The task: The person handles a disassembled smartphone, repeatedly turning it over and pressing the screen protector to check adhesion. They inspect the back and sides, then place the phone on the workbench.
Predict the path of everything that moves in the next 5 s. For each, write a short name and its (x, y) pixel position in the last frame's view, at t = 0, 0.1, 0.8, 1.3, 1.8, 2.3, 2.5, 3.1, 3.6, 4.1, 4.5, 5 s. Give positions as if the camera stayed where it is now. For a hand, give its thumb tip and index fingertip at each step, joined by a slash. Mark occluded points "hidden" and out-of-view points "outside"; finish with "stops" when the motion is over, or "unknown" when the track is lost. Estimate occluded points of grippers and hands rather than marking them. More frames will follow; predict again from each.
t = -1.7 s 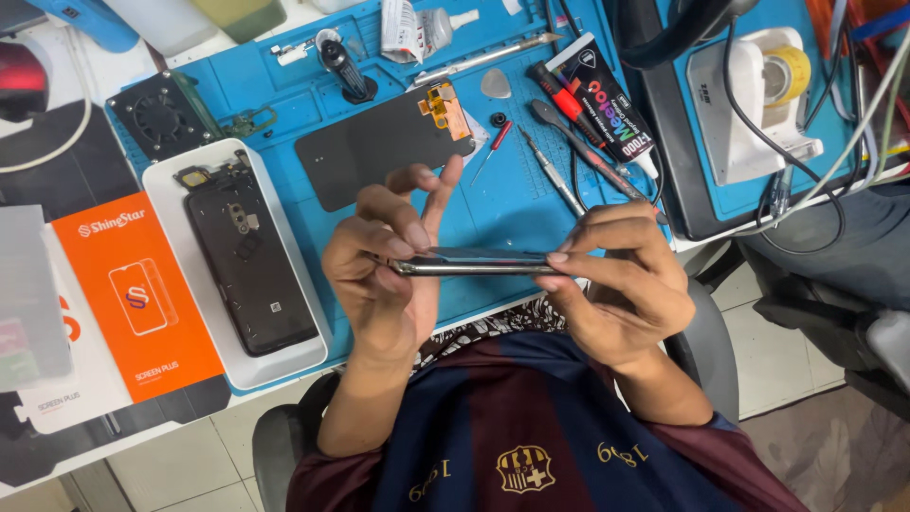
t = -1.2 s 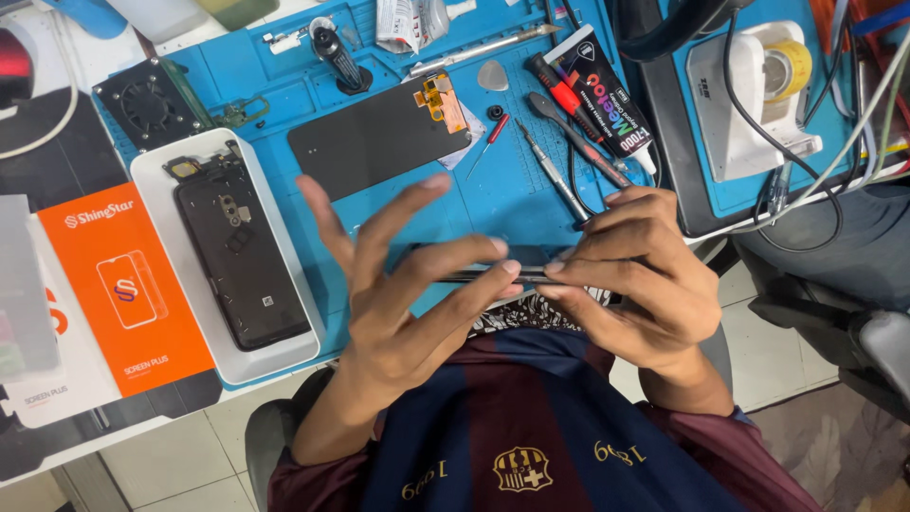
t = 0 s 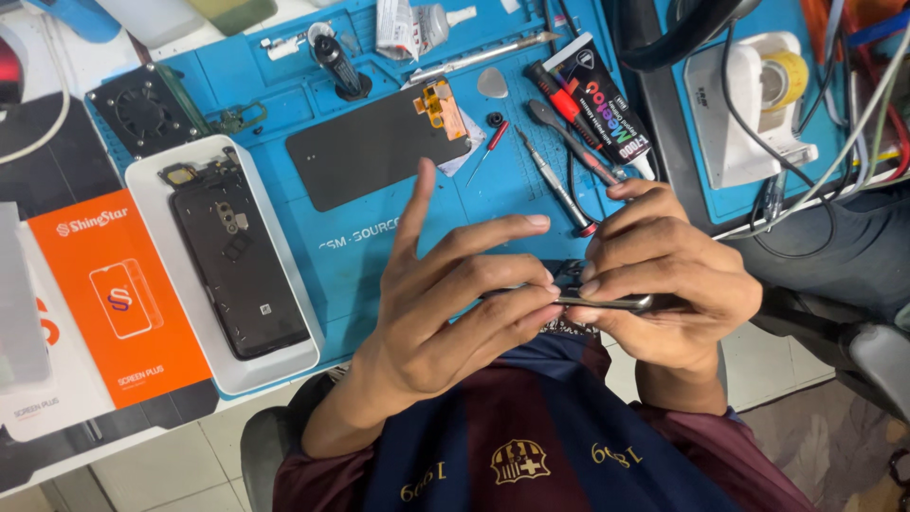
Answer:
black smartphone with ShineStar screen film: (586, 296) (588, 296) (545, 308) (491, 322) (461, 254) (485, 256) (480, 261) (523, 298) (525, 298) stops
left hand: (559, 314)/(544, 299) (558, 313)/(543, 300) (509, 324)/(490, 285) (424, 332)/(439, 298) (319, 253)/(370, 169) (443, 244)/(413, 209) (448, 244)/(425, 218) (522, 268)/(511, 228) (518, 259)/(510, 233) (508, 248)/(506, 219) (513, 247)/(511, 209) (519, 251)/(512, 210)
right hand: (563, 316)/(592, 283) (559, 318)/(590, 284) (549, 312)/(563, 285) (532, 402)/(519, 243) (486, 327)/(545, 215) (473, 305)/(580, 245) (473, 323)/(572, 251) (551, 257)/(556, 244) (554, 247)/(553, 235) (563, 227)/(548, 221) (568, 224)/(552, 218) (568, 214)/(554, 212)

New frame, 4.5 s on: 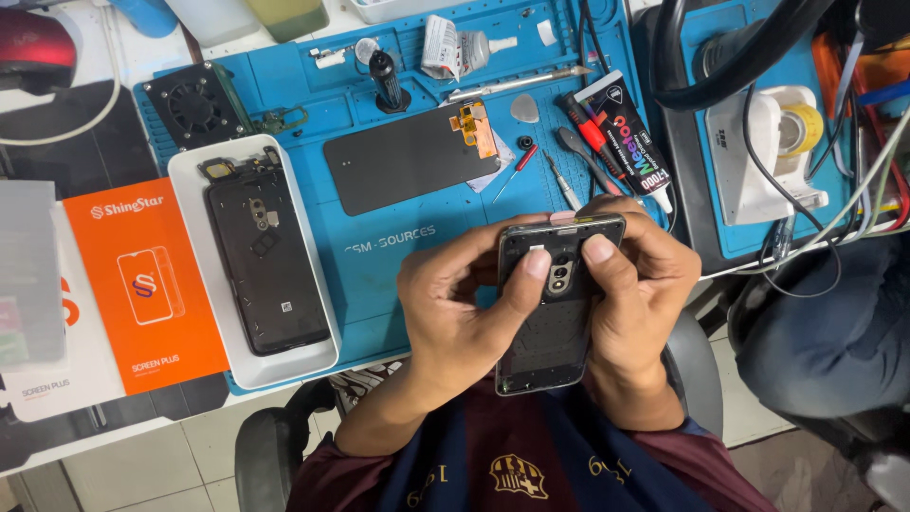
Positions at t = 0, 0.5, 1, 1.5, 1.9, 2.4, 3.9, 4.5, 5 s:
black smartphone with ShineStar screen film: (549, 303) (551, 301) (543, 302) (544, 301) (541, 303) (536, 296) (547, 284) (534, 293) (532, 293)
left hand: (545, 256)/(544, 220) (549, 260)/(544, 221) (537, 254)/(536, 220) (533, 255)/(529, 232) (534, 255)/(531, 234) (523, 238)/(528, 221) (536, 255)/(533, 202) (514, 229)/(520, 217) (510, 222)/(521, 216)
right hand: (593, 239)/(576, 233) (593, 230)/(578, 228) (584, 228)/(568, 229) (580, 233)/(569, 235) (577, 235)/(570, 235) (573, 232)/(567, 224) (588, 216)/(574, 214) (572, 229)/(565, 216) (573, 238)/(561, 218)

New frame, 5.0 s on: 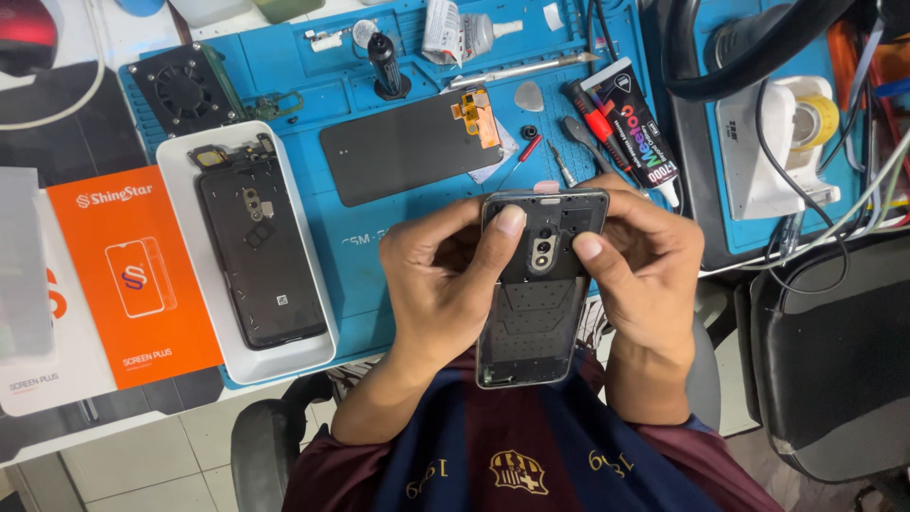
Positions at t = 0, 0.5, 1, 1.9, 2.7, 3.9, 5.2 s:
black smartphone with ShineStar screen film: (536, 287) (539, 233) (560, 248) (561, 313) (551, 244) (539, 260) (543, 262)
left hand: (514, 213)/(526, 207) (512, 216)/(495, 165) (535, 263)/(509, 265) (542, 255)/(514, 254) (505, 251)/(504, 228) (492, 242)/(492, 159) (497, 242)/(502, 156)
right hand: (579, 230)/(567, 209) (562, 242)/(559, 205) (593, 237)/(592, 197) (589, 226)/(592, 219) (584, 307)/(524, 193) (621, 237)/(499, 215) (622, 240)/(500, 212)

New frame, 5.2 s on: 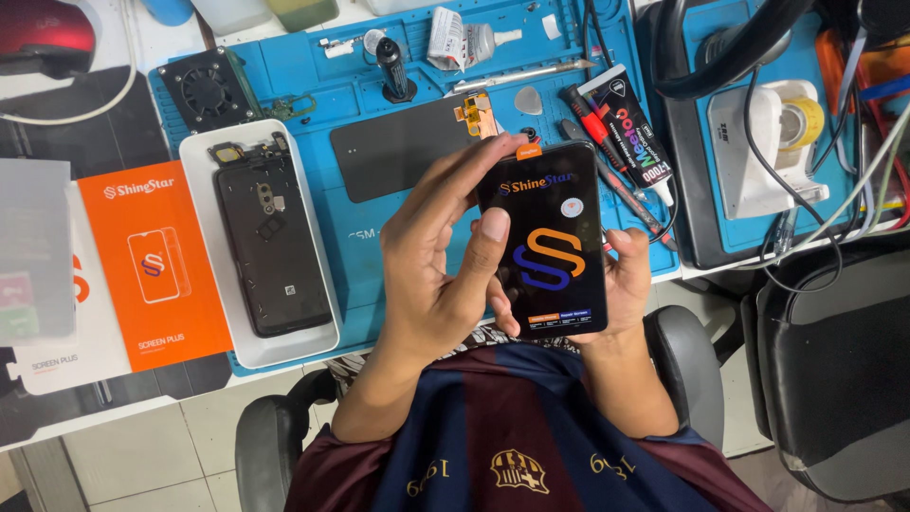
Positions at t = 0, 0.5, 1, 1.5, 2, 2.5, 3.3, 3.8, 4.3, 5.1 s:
black smartphone with ShineStar screen film: (545, 242) (549, 244) (558, 282) (553, 311) (530, 286) (519, 270) (519, 272) (521, 275) (527, 276) (525, 281)
left hand: (502, 210)/(507, 136) (488, 209)/(498, 146) (493, 303)/(514, 187) (496, 354)/(542, 210) (465, 312)/(530, 196) (459, 299)/(495, 242) (464, 288)/(505, 256) (473, 306)/(516, 239) (471, 300)/(505, 242) (451, 286)/(540, 211)
right hand: (620, 227)/(505, 203) (621, 220)/(497, 210) (621, 244)/(519, 248) (628, 280)/(558, 256) (599, 269)/(507, 272) (590, 263)/(576, 253) (587, 265)/(569, 250) (585, 265)/(546, 250) (590, 267)/(559, 252) (594, 270)/(545, 257)

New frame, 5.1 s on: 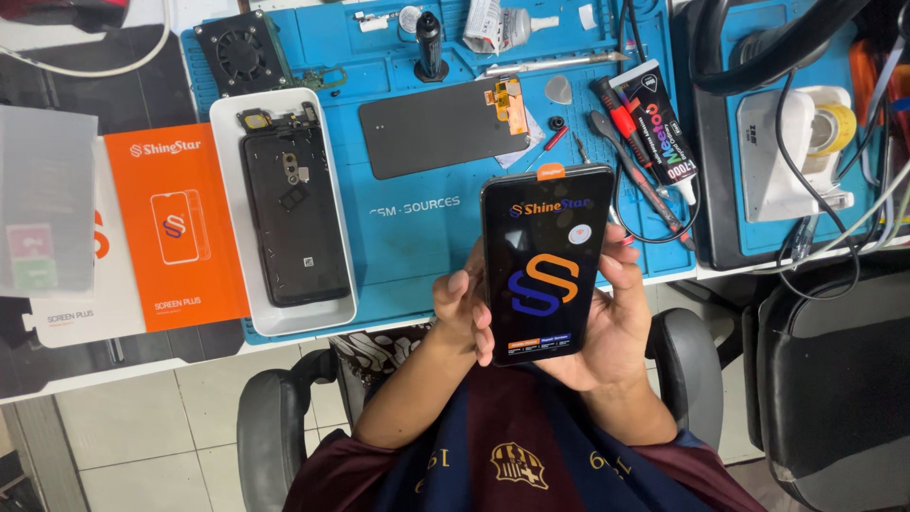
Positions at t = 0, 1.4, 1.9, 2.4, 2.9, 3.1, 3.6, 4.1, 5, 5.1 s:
black smartphone with ShineStar screen film: (545, 265) (516, 221) (516, 220) (518, 207) (523, 202) (522, 201) (528, 202) stops
left hand: (472, 263)/(567, 194) (516, 290)/(436, 134) (524, 295)/(428, 150) (547, 275)/(455, 126) (539, 186)/(455, 99) (540, 184)/(454, 99) (523, 172)/(457, 105) (517, 172)/(459, 98) (515, 172)/(463, 107) (515, 174)/(465, 109)
right hand: (613, 259)/(566, 242) (512, 279)/(531, 267) (525, 285)/(528, 282) (552, 267)/(539, 137) (586, 218)/(507, 211) (588, 209)/(515, 203) (600, 210)/(532, 199) (601, 213)/(531, 203) (604, 214)/(539, 202) (608, 214)/(539, 203)

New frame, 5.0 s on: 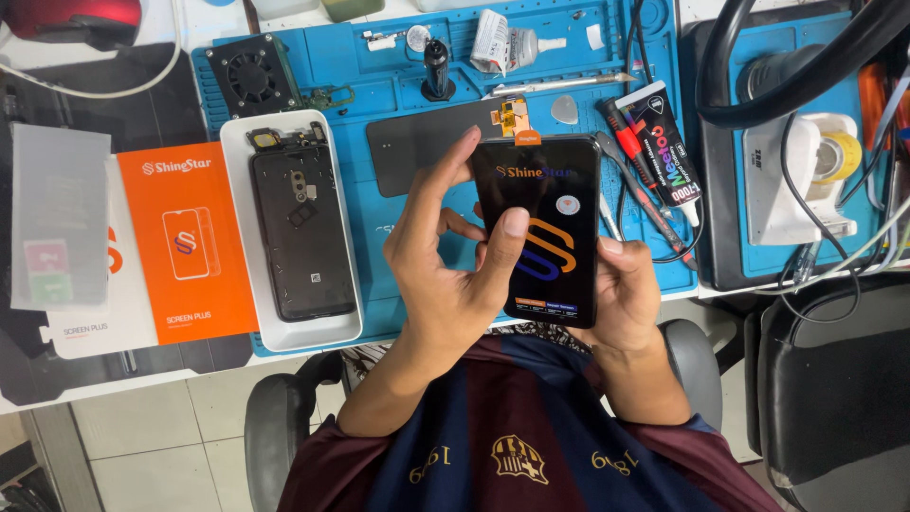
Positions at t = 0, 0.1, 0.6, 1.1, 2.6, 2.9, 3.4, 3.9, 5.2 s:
black smartphone with ShineStar screen film: (540, 230) (542, 230) (540, 230) (554, 254) (599, 324) (602, 331) (583, 280) (574, 272) (583, 298)
left hand: (523, 206)/(471, 140) (523, 208)/(473, 142) (520, 207)/(472, 145) (519, 253)/(528, 201) (534, 301)/(528, 302) (552, 332)/(539, 297) (557, 241)/(532, 243) (543, 214)/(541, 222) (541, 339)/(580, 196)
right hand: (612, 237)/(546, 224) (615, 238)/(546, 225) (613, 240)/(551, 223) (562, 313)/(564, 193) (618, 381)/(594, 251) (648, 378)/(569, 283) (662, 285)/(534, 241) (646, 275)/(524, 241) (634, 256)/(538, 283)

